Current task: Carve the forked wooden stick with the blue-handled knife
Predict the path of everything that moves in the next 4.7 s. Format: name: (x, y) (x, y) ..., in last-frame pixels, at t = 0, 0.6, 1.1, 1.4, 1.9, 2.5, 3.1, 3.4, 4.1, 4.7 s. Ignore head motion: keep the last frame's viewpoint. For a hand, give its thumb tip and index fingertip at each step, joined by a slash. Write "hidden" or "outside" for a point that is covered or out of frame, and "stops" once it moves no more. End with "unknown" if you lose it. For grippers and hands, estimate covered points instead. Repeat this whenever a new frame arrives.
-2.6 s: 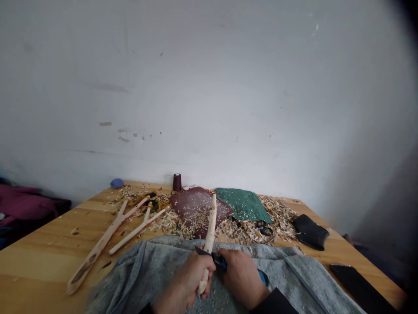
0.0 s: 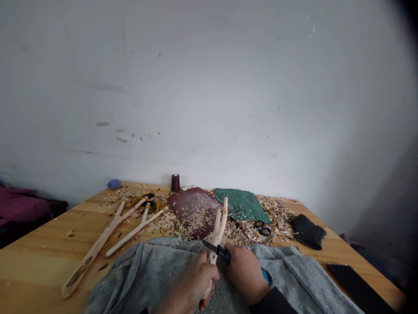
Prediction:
forked wooden stick: (214, 249) (215, 254) (216, 254) (216, 254) (214, 253) (213, 253) (217, 252) (211, 248) (214, 251) (207, 259)
blue-handled knife: (227, 256) (228, 255) (229, 255) (229, 255) (227, 258) (226, 257) (232, 251) (225, 260) (231, 251) (222, 267)
left hand: (219, 276)/(217, 268) (220, 277)/(218, 269) (223, 278)/(219, 270) (222, 279)/(219, 270) (217, 283)/(217, 271) (220, 276)/(217, 268) (221, 279)/(219, 269) (218, 268)/(215, 265) (218, 271)/(219, 267) (214, 277)/(209, 280)
right hand: (231, 258)/(225, 258) (231, 259)/(226, 254) (231, 259)/(227, 256) (230, 260)/(227, 257) (231, 261)/(227, 258) (229, 262)/(223, 255) (238, 256)/(229, 251) (225, 262)/(221, 259) (237, 255)/(230, 253) (225, 267)/(221, 268)

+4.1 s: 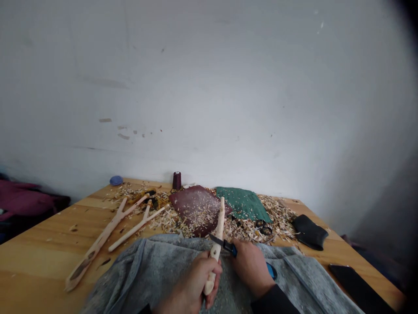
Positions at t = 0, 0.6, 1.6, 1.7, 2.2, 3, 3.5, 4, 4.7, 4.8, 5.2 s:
forked wooden stick: (216, 249) (208, 256) (208, 255) (207, 254) (208, 257) (207, 255) (209, 256) (209, 255) stops
blue-handled knife: (233, 249) (223, 264) (222, 264) (221, 265) (224, 257) (222, 263) (228, 253) (224, 261) (226, 251) (231, 249) (222, 262)
left hand: (219, 268)/(220, 265) (215, 274)/(210, 277) (217, 267)/(208, 277) (218, 266)/(207, 280) (215, 270)/(210, 273) (213, 274)/(209, 278) (215, 270)/(210, 277) (214, 274)/(210, 276) (216, 268)/(209, 274) (216, 269)/(209, 275) (208, 265)/(212, 272)
right hand: (238, 253)/(231, 251) (226, 265)/(222, 266) (225, 263)/(220, 264) (223, 264)/(219, 265) (232, 253)/(225, 254) (229, 262)/(221, 261) (238, 252)/(231, 252) (231, 261)/(224, 261) (237, 249)/(229, 250) (239, 248)/(231, 248) (227, 262)/(221, 260)

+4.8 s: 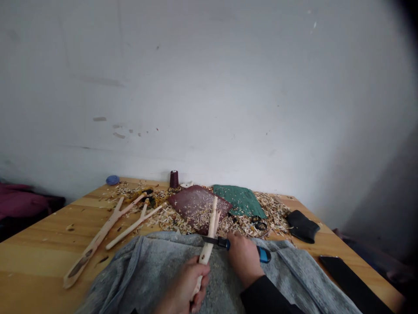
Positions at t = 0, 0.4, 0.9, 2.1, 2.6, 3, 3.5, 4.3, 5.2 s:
blue-handled knife: (227, 244) (219, 256) (218, 257) (215, 262) (223, 250) (223, 248) (220, 256) (225, 246) (222, 254)
left hand: (212, 262)/(205, 269) (204, 259)/(208, 266) (213, 271)/(206, 273) unknown
right hand: (235, 243)/(228, 244) (223, 256)/(217, 255) (225, 257)/(217, 257) (220, 261)/(214, 261) (232, 247)/(225, 249) (234, 244)/(227, 246) (226, 255)/(219, 255) (236, 244)/(228, 245) (230, 254)/(222, 256)

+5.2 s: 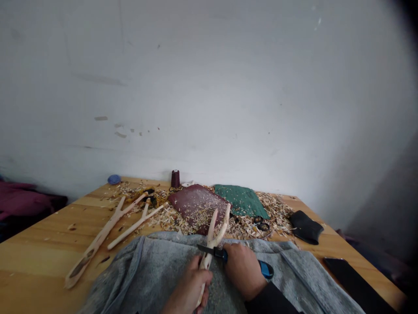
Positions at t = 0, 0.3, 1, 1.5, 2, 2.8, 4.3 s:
blue-handled knife: (224, 256) (219, 263) (228, 250) (224, 255) (226, 247) (237, 237) (220, 261)
left hand: (214, 273)/(211, 269) (214, 268)/(207, 276) (211, 272)/(209, 272) (216, 266)/(210, 272) (215, 263)/(208, 269) (205, 260)/(215, 264) (211, 272)/(207, 275)
right hand: (232, 256)/(224, 257) (225, 264)/(219, 265) (237, 249)/(229, 251) (231, 255)/(223, 256) (236, 244)/(228, 245) (242, 240)/(236, 239) (227, 258)/(221, 261)

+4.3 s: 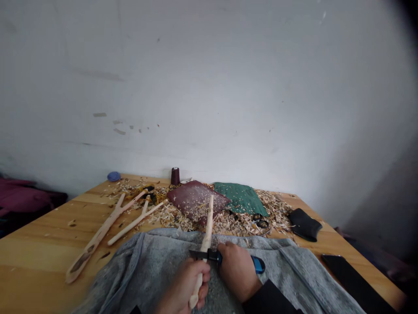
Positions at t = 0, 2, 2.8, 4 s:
blue-handled knife: (219, 257) (219, 255) (226, 246) (223, 250)
right hand: (226, 254)/(220, 257) (226, 252)/(220, 254) (236, 244)/(228, 244) (233, 246)/(225, 248)

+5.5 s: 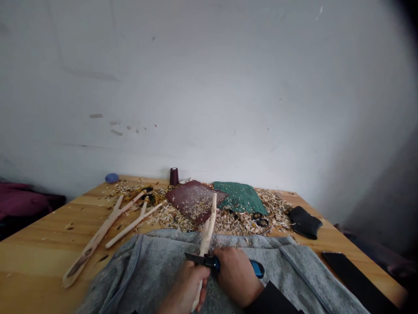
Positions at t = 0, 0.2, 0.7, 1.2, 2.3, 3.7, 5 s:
blue-handled knife: (216, 263) (221, 258) (223, 251) (219, 258) (219, 257) (219, 254) (221, 254)
right hand: (221, 261)/(215, 265) (227, 256)/(220, 258) (231, 248)/(224, 249) (225, 255)/(219, 258) (227, 254)/(219, 257) (228, 251)/(220, 253) (227, 253)/(221, 254)

